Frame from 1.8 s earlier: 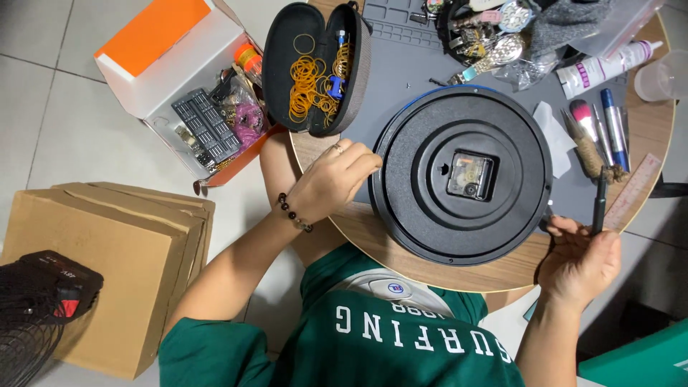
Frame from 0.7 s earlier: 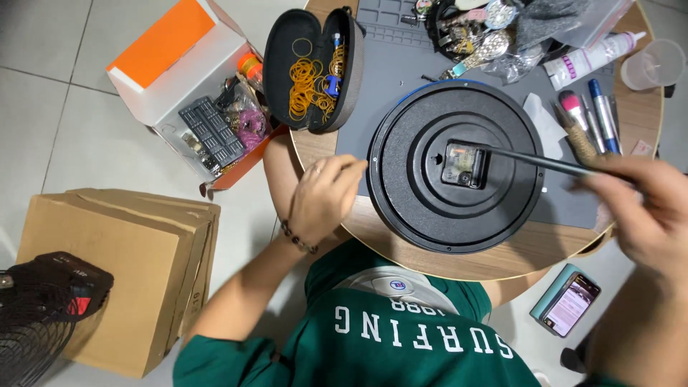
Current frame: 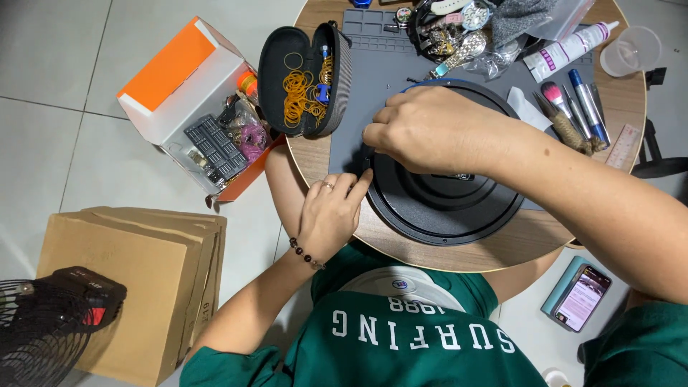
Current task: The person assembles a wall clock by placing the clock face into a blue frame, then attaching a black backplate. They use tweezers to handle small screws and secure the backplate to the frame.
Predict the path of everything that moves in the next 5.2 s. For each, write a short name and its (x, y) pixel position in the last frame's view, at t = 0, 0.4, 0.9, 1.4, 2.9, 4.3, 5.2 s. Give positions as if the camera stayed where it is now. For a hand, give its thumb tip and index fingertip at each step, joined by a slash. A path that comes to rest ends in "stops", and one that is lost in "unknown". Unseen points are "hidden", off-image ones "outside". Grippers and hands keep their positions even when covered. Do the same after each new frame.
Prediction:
slim dark screwdriver: (368, 154) (362, 157) (355, 161) hidden hidden hidden hidden
left hand: (358, 191)/(372, 175) (358, 191)/(373, 173) (364, 168)/(360, 148) (384, 144)/(374, 143) (382, 151)/(379, 137) (392, 146)/(388, 151) (382, 143)/(377, 149)
right hand: (377, 148)/(386, 146) (392, 147)/(377, 145) (381, 140)/(383, 133) (380, 144)/(394, 133) (378, 131)/(387, 128) (400, 134)/(412, 129) (389, 136)/(391, 137)

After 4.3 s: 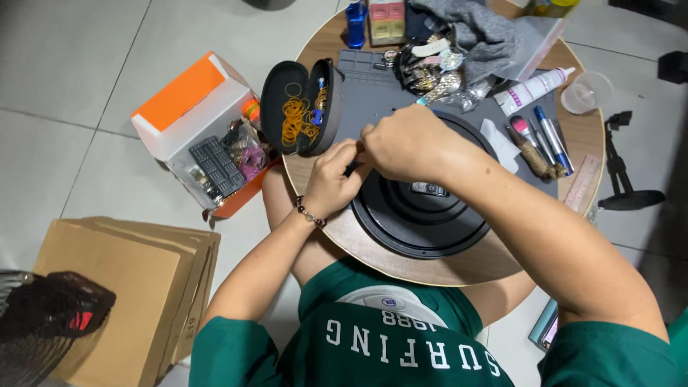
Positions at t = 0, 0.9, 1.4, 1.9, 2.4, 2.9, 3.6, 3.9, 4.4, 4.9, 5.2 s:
slim dark screwdriver: hidden hidden (367, 144) (573, 140) (581, 180) (570, 179) (570, 180) (588, 177) (623, 190) (613, 187) (610, 186)
left hand: (369, 160)/(364, 164) (361, 158)/(355, 163) (357, 148)/(368, 142) (375, 116)/(372, 116) (374, 110)/(373, 112) (367, 110)/(374, 109) (381, 106)/(375, 105) (488, 146)/(487, 147) (512, 186)/(508, 188) (504, 187)/(502, 188) (506, 185)/(502, 185)
right hand: (374, 148)/(386, 145) (365, 150)/(368, 152) (374, 143)/(390, 141) (587, 144)/(623, 148) (597, 185)/(607, 185) (593, 185)/(600, 182) (592, 187)/(599, 182) (610, 183)/(625, 184) (650, 199)/(660, 198) (642, 197)/(650, 192) (639, 196)/(648, 192)

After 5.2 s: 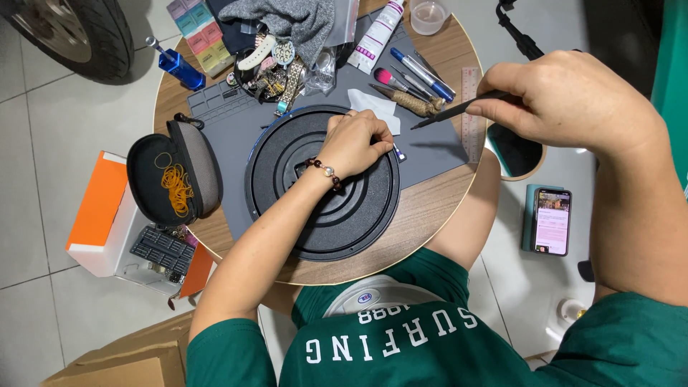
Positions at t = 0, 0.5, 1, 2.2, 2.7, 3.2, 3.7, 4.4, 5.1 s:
slim dark screwdriver: (454, 111) (444, 115) (412, 128) (493, 106) (493, 107) (491, 108) (493, 111) (492, 111) (467, 125)
left hand: (390, 144)/(388, 146) (391, 148)/(387, 147) (376, 123)/(379, 121) (404, 120)/(403, 122) (398, 122)/(404, 124) (384, 119)/(399, 124) (381, 123)/(396, 123) (394, 119)/(396, 122) (350, 141)/(353, 133)
right hand: (478, 110)/(490, 97) (463, 116)/(477, 104) (428, 126)/(439, 116) (518, 106)/(524, 94) (520, 108)/(525, 95) (515, 110)/(520, 97) (516, 114)/(519, 101) (515, 115)/(519, 100) (490, 127)/(494, 118)

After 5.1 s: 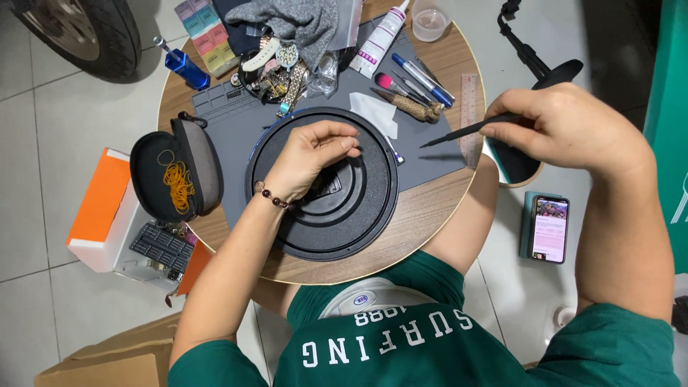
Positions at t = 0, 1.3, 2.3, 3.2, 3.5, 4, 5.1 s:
slim dark screwdriver: (468, 130) (475, 132) (396, 138) (387, 140) (386, 140) (387, 140) hidden
left hand: (352, 143)/(355, 135) (382, 155)/(385, 159) (373, 105)/(379, 100) (394, 148)/(397, 140) (393, 150)/(397, 141) (393, 150)/(396, 141) (401, 142)/(402, 144)
right hand: (490, 132)/(494, 124) (496, 135)/(499, 124) (416, 125)/(412, 130) (397, 133)/(401, 134) (398, 133)/(402, 133) (401, 132)/(405, 133) (393, 129)/(412, 111)

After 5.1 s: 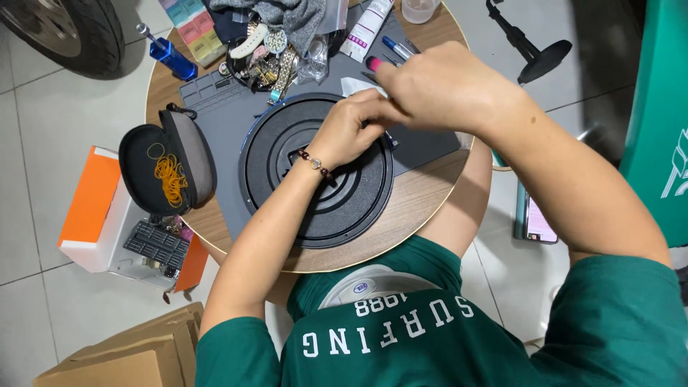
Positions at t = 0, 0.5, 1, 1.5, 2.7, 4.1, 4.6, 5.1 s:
slim dark screwdriver: hidden hidden (391, 104) (384, 108) (385, 108) (381, 114) (407, 112) (411, 104)
left hand: (392, 121)/(393, 122) (386, 118)/(390, 122) (391, 118)/(389, 114) (392, 116)/(389, 120) (387, 116)/(385, 116) (387, 120)/(388, 119) (336, 120)/(348, 112) (330, 145)/(334, 137)
right hand: (383, 107)/(401, 88) (384, 107)/(394, 92) (400, 106)/(405, 91) (397, 103)/(403, 92) (387, 108)/(400, 81) (392, 112)/(405, 91) (412, 96)/(443, 94) (426, 91)/(448, 94)

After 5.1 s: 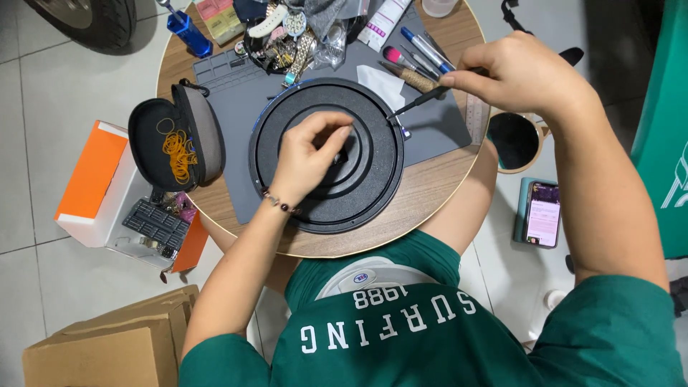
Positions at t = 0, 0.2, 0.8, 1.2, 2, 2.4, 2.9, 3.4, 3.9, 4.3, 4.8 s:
round wall clock with black backplate: (327, 156) (327, 156) (327, 156) (327, 158) (317, 143) (306, 139) stops
slim dark screwdriver: (430, 96) (434, 93) (417, 125) (395, 196) (343, 49) (283, 62) outside outside outside outside (394, 14)
left hand: (348, 130)/(352, 123) (368, 128)/(370, 103) (270, 97)/(269, 88) (264, 111)/(260, 98) (295, 236)/(290, 227) (317, 215)/(324, 208) (322, 53)/(324, 49) (331, 61)/(347, 57) (353, 65)/(355, 71) (350, 70)/(351, 52) (321, 30)/(326, 21)
right hand: (446, 83)/(468, 88) (453, 80)/(488, 90) (442, 119)/(443, 137) (420, 196)/(415, 214) (361, 54)/(359, 68) (301, 47)/(317, 69) outside outside outside outside (414, 0)/(424, 8)

